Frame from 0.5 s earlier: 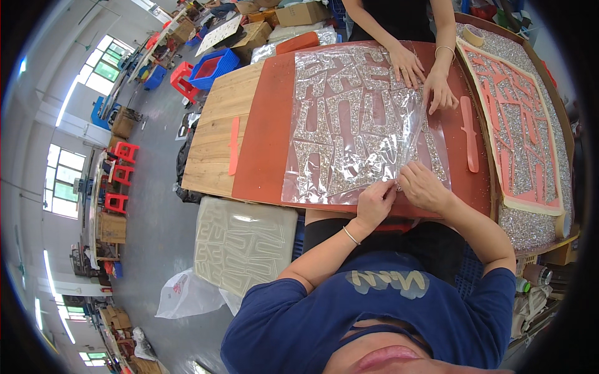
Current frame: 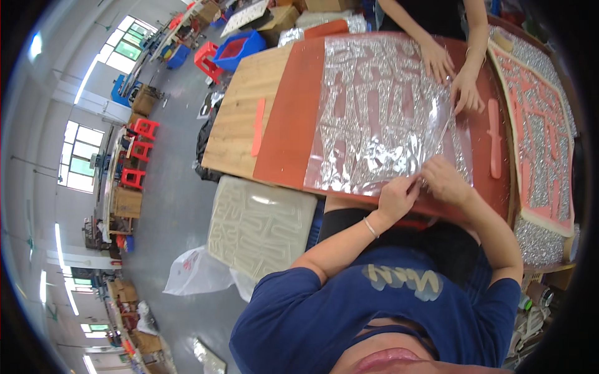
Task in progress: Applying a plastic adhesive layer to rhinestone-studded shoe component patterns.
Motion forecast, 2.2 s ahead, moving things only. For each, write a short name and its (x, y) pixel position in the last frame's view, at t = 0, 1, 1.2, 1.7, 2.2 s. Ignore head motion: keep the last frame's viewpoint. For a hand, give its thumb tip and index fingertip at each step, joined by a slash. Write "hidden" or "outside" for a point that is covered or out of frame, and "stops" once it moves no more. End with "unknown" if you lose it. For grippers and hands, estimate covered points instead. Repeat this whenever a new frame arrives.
clear plastic adhesive film: (387, 117) (385, 114) (385, 114) (386, 114) (399, 120)
left hand: (420, 182)/(417, 178) (420, 189)/(422, 178) (421, 190)/(423, 179) (408, 148)/(397, 127) (406, 155)/(397, 132)
right hand: (428, 182)/(426, 175) (432, 177)/(429, 180) (433, 176)/(431, 180) (435, 175)/(437, 181) (440, 179)/(441, 183)

